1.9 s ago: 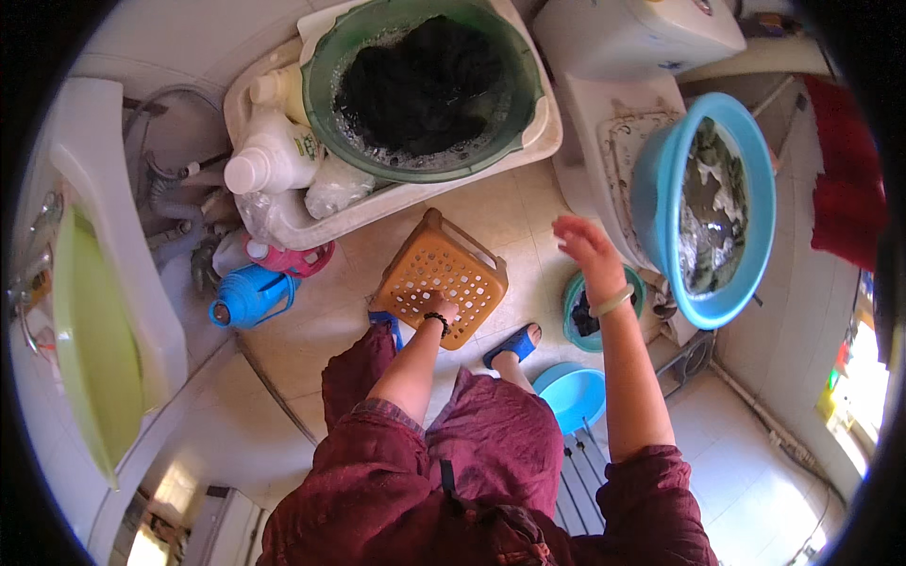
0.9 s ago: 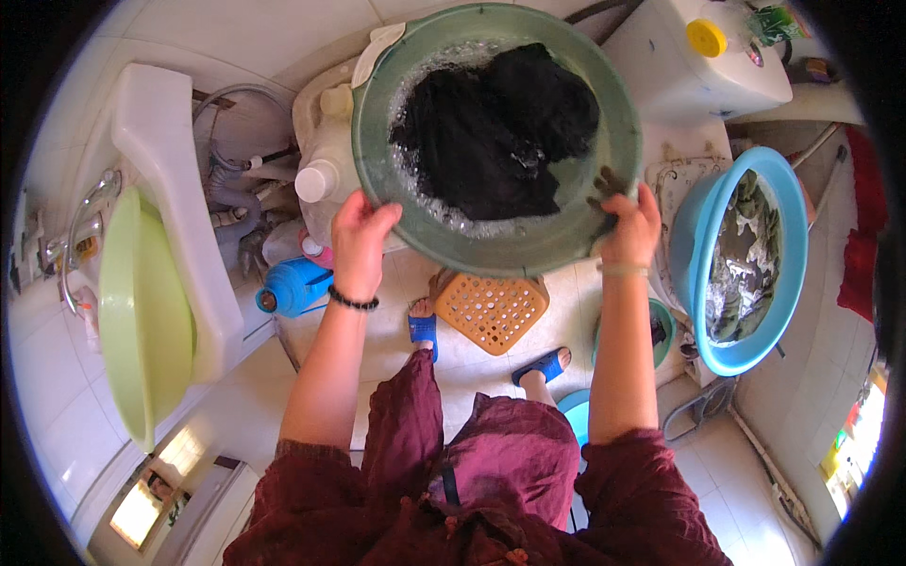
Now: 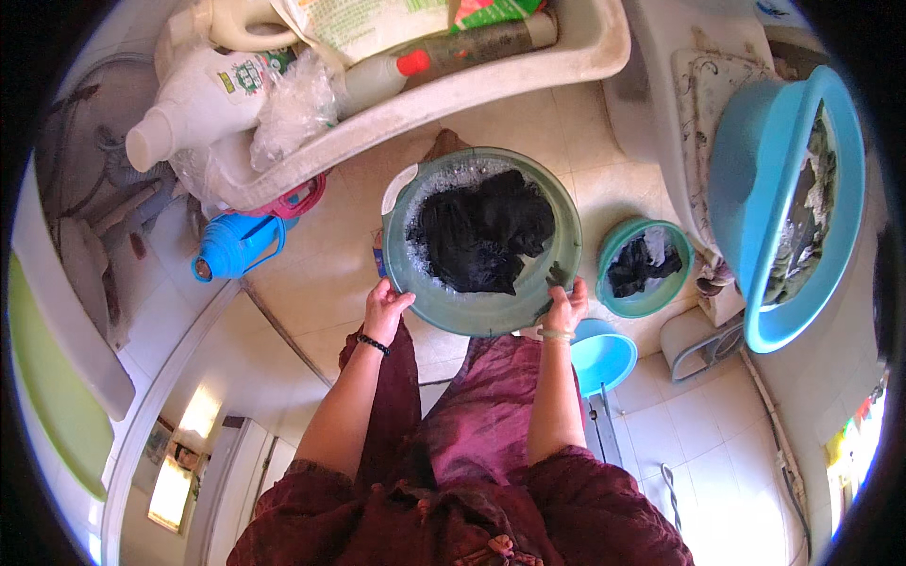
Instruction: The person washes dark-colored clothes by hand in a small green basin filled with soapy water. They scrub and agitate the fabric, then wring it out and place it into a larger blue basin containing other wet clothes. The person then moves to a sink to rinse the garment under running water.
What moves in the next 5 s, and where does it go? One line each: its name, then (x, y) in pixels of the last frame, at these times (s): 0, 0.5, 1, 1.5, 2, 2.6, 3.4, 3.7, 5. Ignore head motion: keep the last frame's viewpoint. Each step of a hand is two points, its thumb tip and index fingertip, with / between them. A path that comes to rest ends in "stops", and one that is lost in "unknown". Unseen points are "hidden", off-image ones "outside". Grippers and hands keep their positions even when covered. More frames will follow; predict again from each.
wet black garment: (480, 231) (478, 236) (472, 249) (471, 247) (480, 240) (485, 239) (476, 255) (471, 263) (466, 244)
left hand: (413, 295)/(409, 284) (443, 235)/(421, 212) (465, 241)/(448, 225) (481, 258)/(469, 227) (466, 210)/(454, 200) (462, 243)/(471, 212) (451, 230)/(443, 240) (427, 263)/(410, 273) (438, 222)/(445, 233)
right hand: (554, 290)/(565, 275) (526, 242)/(549, 230) (499, 284)/(512, 253) (483, 236)/(501, 223) (479, 209)/(496, 195) (487, 237)/(518, 224) (499, 287)/(505, 273) (534, 291)/(546, 275) (497, 260)/(504, 240)

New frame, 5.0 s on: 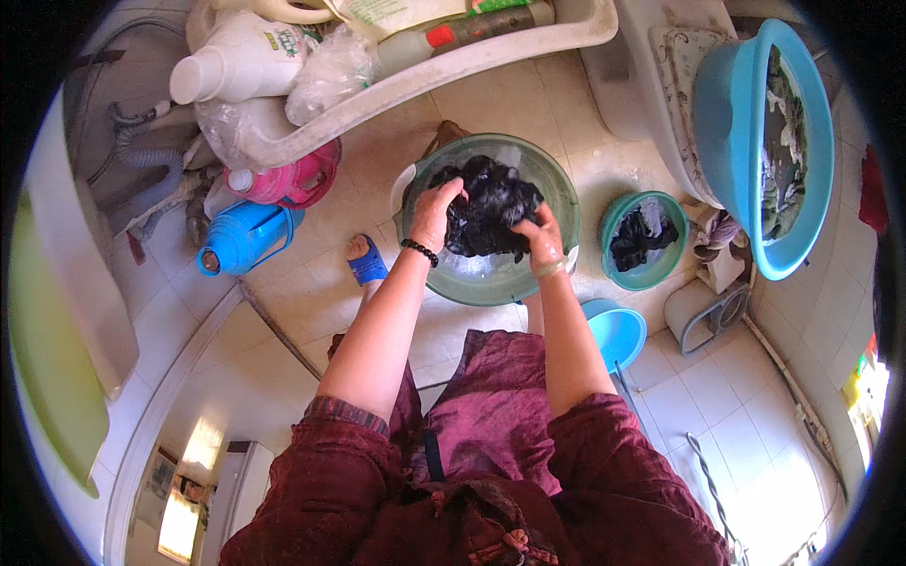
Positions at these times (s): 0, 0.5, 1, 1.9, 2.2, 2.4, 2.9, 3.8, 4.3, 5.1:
wet black garment: (486, 209) (485, 212) (480, 229) (491, 227) (488, 218) (487, 219) (483, 244) (492, 213) (494, 219) (499, 229)
left hand: (460, 186)/(465, 200) (470, 249)/(472, 212) (482, 224)/(469, 224) (464, 235)/(454, 227) (486, 247)/(495, 212) (488, 245)/(485, 211) (478, 203)/(472, 200) (479, 242)/(490, 189) (480, 232)/(474, 211) (470, 204)/(462, 195)
right hand: (515, 224)/(520, 206) (520, 242)/(537, 212) (481, 239)/(493, 225) (508, 260)/(513, 241) (489, 237)/(512, 206) (480, 228)/(501, 207) (500, 215)/(500, 201) (505, 234)/(530, 211) (487, 242)/(495, 240) (523, 258)/(535, 246)

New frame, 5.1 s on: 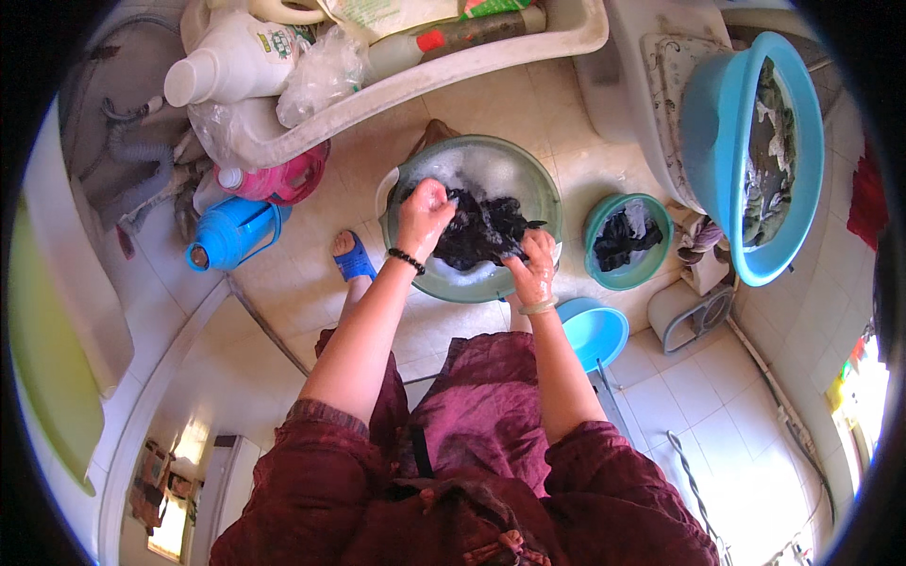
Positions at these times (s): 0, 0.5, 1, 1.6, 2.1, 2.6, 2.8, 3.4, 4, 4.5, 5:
wet black garment: (481, 229) (465, 220) (466, 217) (468, 213) (477, 205) (482, 212) (471, 220) (479, 214) (441, 233) (458, 210) (477, 226)
left hand: (454, 204)/(446, 196) (470, 260)/(467, 223) (474, 238)/(455, 226) (459, 196)/(440, 184) (456, 234)/(465, 215) (473, 230)/(468, 214) (448, 230)/(422, 206) (472, 221)/(450, 185) (452, 245)/(437, 220) (444, 166)/(446, 172) (447, 226)/(452, 192)
right hand: (505, 257)/(516, 246) (472, 227)/(490, 205) (474, 237)/(484, 233) (492, 209)/(502, 196) (470, 226)/(491, 202) (500, 221)/(520, 204) (506, 215)/(520, 219) (471, 253)/(477, 240) (452, 231)/(455, 232) (479, 187)/(493, 192) (480, 258)/(500, 250)

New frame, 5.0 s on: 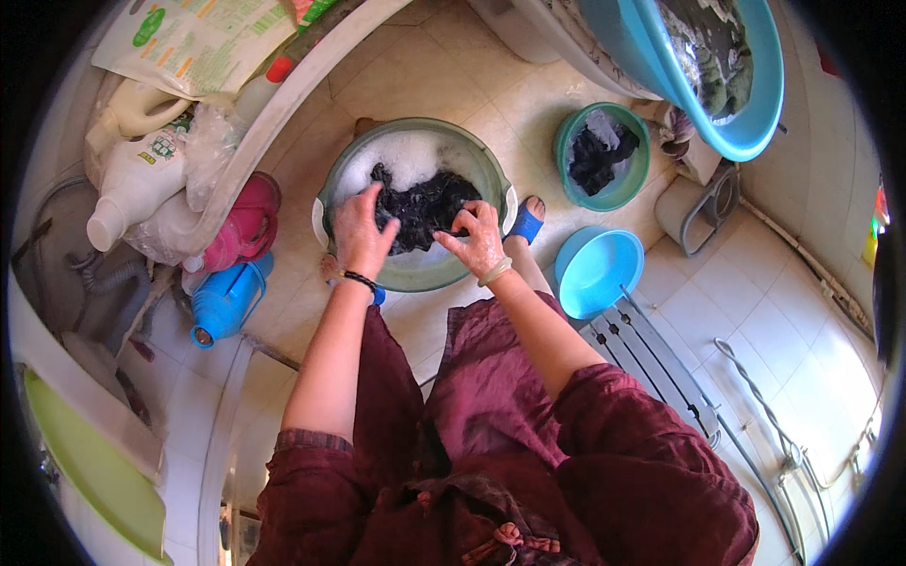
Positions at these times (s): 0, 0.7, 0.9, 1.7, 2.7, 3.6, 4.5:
wet black garment: (422, 209) (419, 236) (393, 233) (424, 191) (438, 227) (428, 249) (418, 235)
left hand: (394, 221)/(383, 188) (406, 211)/(404, 206) (392, 200)/(381, 191) (410, 223)/(407, 209) (389, 217)/(408, 222) (380, 238)/(403, 225) (417, 245)/(423, 233)
right hand: (439, 239)/(455, 223) (442, 206)/(445, 201) (423, 182)/(427, 180) (424, 208)/(447, 178) (461, 227)/(456, 215) (490, 280)/(480, 239) (446, 260)/(442, 244)

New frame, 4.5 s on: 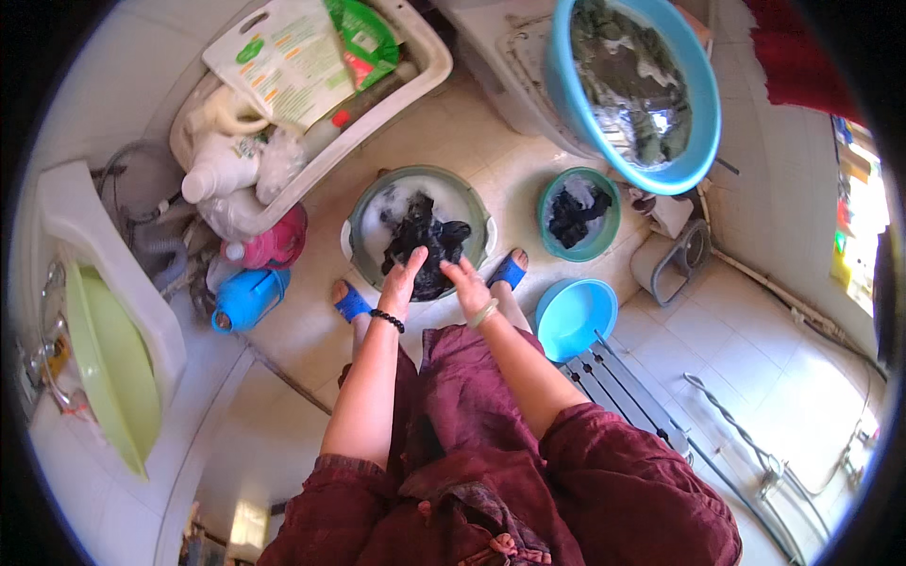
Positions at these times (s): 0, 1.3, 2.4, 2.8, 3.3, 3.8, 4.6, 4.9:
wet black garment: (423, 248) (427, 278) (414, 234) (425, 240) (439, 259) (437, 271) (432, 241) (436, 248)
left hand: (422, 248)/(426, 248) (409, 308)/(414, 285) (431, 242)/(419, 234) (445, 254)/(412, 240) (406, 261)/(446, 264) (442, 263)/(467, 267) (457, 245)/(414, 243) (456, 247)/(421, 247)
right hand: (441, 266)/(439, 260) (464, 295)/(421, 284) (419, 308)/(406, 295) (428, 293)/(426, 282) (476, 285)/(432, 276) (472, 301)/(441, 326) (456, 266)/(441, 260) (466, 239)/(439, 242)

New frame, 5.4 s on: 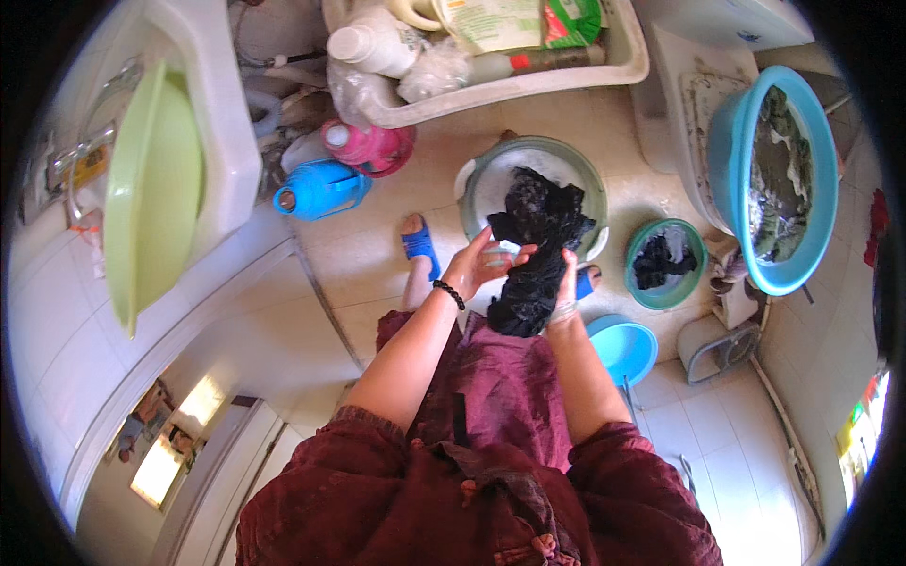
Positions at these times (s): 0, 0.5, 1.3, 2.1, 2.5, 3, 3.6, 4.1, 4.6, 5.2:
wet black garment: (538, 248) (536, 268) (535, 257) (550, 282) (535, 252) (548, 268) (572, 262) (552, 267) (548, 274) (561, 292)
left hand: (486, 229)/(513, 246) (513, 225)/(547, 230) (555, 230)/(519, 207) (551, 227)/(561, 237) (546, 228)/(541, 212) (571, 192)/(545, 183) (555, 186)/(560, 194) (538, 204)/(530, 190) (540, 205)/(561, 206) (572, 231)/(566, 231)
right hand: (567, 249)/(535, 248) (562, 285)/(525, 285) (548, 239)/(518, 246) (570, 273)/(536, 288) (522, 255)/(516, 269) (575, 253)/(535, 262) (618, 246)/(565, 224) (606, 256)/(560, 229) (597, 254)/(552, 235) (550, 264)/(540, 267)

